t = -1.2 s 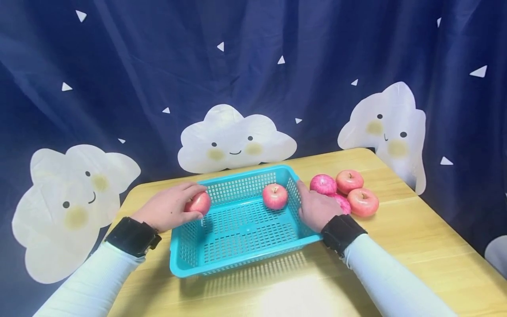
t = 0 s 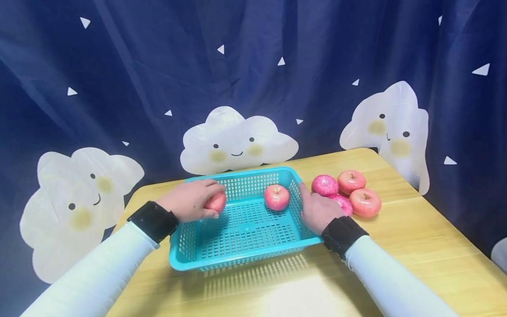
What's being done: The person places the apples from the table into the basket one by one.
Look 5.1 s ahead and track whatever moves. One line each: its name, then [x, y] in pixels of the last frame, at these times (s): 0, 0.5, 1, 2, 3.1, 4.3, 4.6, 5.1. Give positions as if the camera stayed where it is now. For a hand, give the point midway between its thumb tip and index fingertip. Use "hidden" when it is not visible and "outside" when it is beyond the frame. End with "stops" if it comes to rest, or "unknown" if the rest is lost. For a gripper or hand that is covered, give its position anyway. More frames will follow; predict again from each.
light red apple: [214, 201] [235, 188] [249, 206] [245, 208] stops
light red apple: hidden hidden [152, 218] [152, 218] [152, 218] [143, 226] [141, 231] [141, 232]
left hand: [220, 205] [240, 191] [256, 206] [221, 194] [160, 207] [143, 221] [146, 227] [148, 229]

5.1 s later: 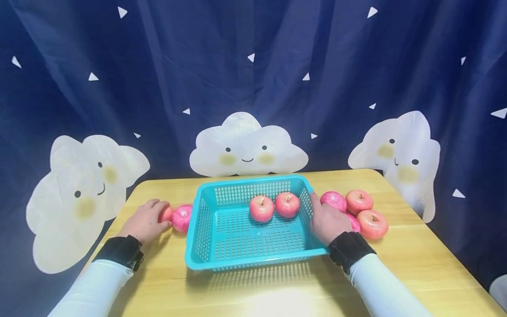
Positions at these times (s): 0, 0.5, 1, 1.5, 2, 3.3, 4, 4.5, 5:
light red apple: [162, 217] [163, 215] [163, 215] [163, 216] [163, 218] [177, 203] [189, 200] [197, 197] [202, 197]
left hand: [167, 214] [167, 214] [168, 214] [168, 216] [167, 217] [179, 203] [192, 201] [201, 197] [205, 196]

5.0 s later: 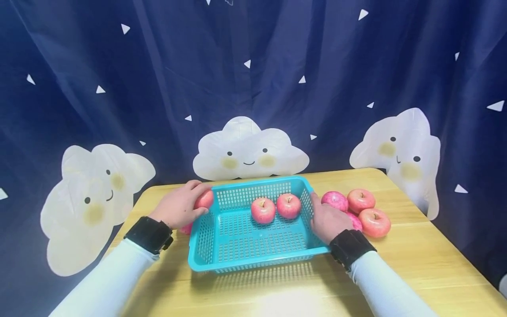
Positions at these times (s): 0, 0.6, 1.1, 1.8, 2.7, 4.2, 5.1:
light red apple: [202, 199] [214, 201] [220, 209] [223, 215] stops
magenta round fruit: [187, 228] [187, 228] [187, 228] [187, 228] [187, 228] hidden [186, 215]
left hand: [207, 199] [219, 204] [225, 213] [227, 217] [226, 214] [199, 202] [195, 213]

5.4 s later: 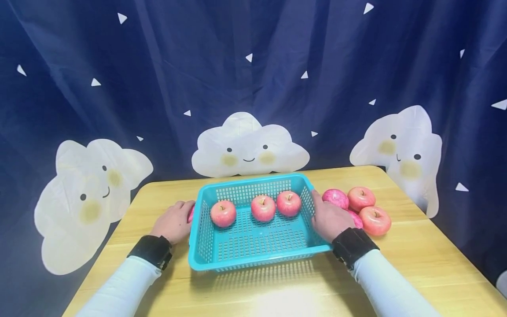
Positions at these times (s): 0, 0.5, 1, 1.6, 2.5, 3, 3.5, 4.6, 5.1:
magenta round fruit: [189, 216] [189, 216] [189, 216] [188, 216] [186, 208] [185, 200] [190, 194] [236, 203] [246, 215]
left hand: [195, 211] [195, 213] [195, 215] [195, 214] [188, 206] [187, 199] [193, 193] [240, 205] [252, 216]

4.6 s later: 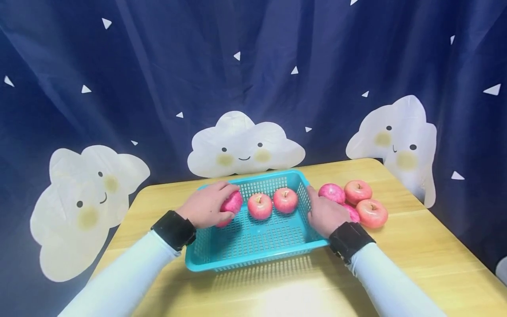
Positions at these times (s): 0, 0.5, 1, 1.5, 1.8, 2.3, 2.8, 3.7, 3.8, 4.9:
magenta round fruit: [231, 203] [243, 214] [245, 221] stops
left hand: [235, 205] [248, 215] [248, 224] [245, 222] [243, 214] [220, 218] [214, 235] [205, 236] stops
right hand: [309, 198] [309, 198] [308, 198] [309, 198] [309, 198] [309, 197] [308, 198] [309, 197] [310, 197] [337, 205]

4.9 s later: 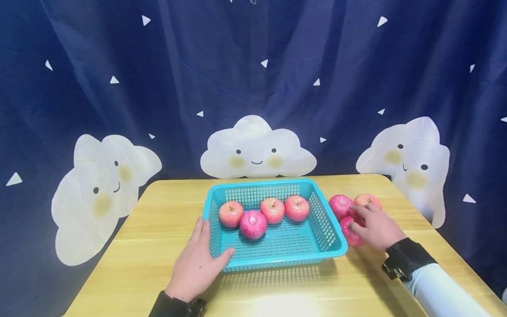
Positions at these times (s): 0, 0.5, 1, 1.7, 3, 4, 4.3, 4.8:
magenta round fruit: [353, 231] [351, 231] [352, 232] [348, 208] [277, 217] [236, 234] [235, 236] [233, 244]
right hand: [349, 218] [338, 222] [342, 228] [343, 202] [269, 218] [229, 238] [227, 240] [225, 248]

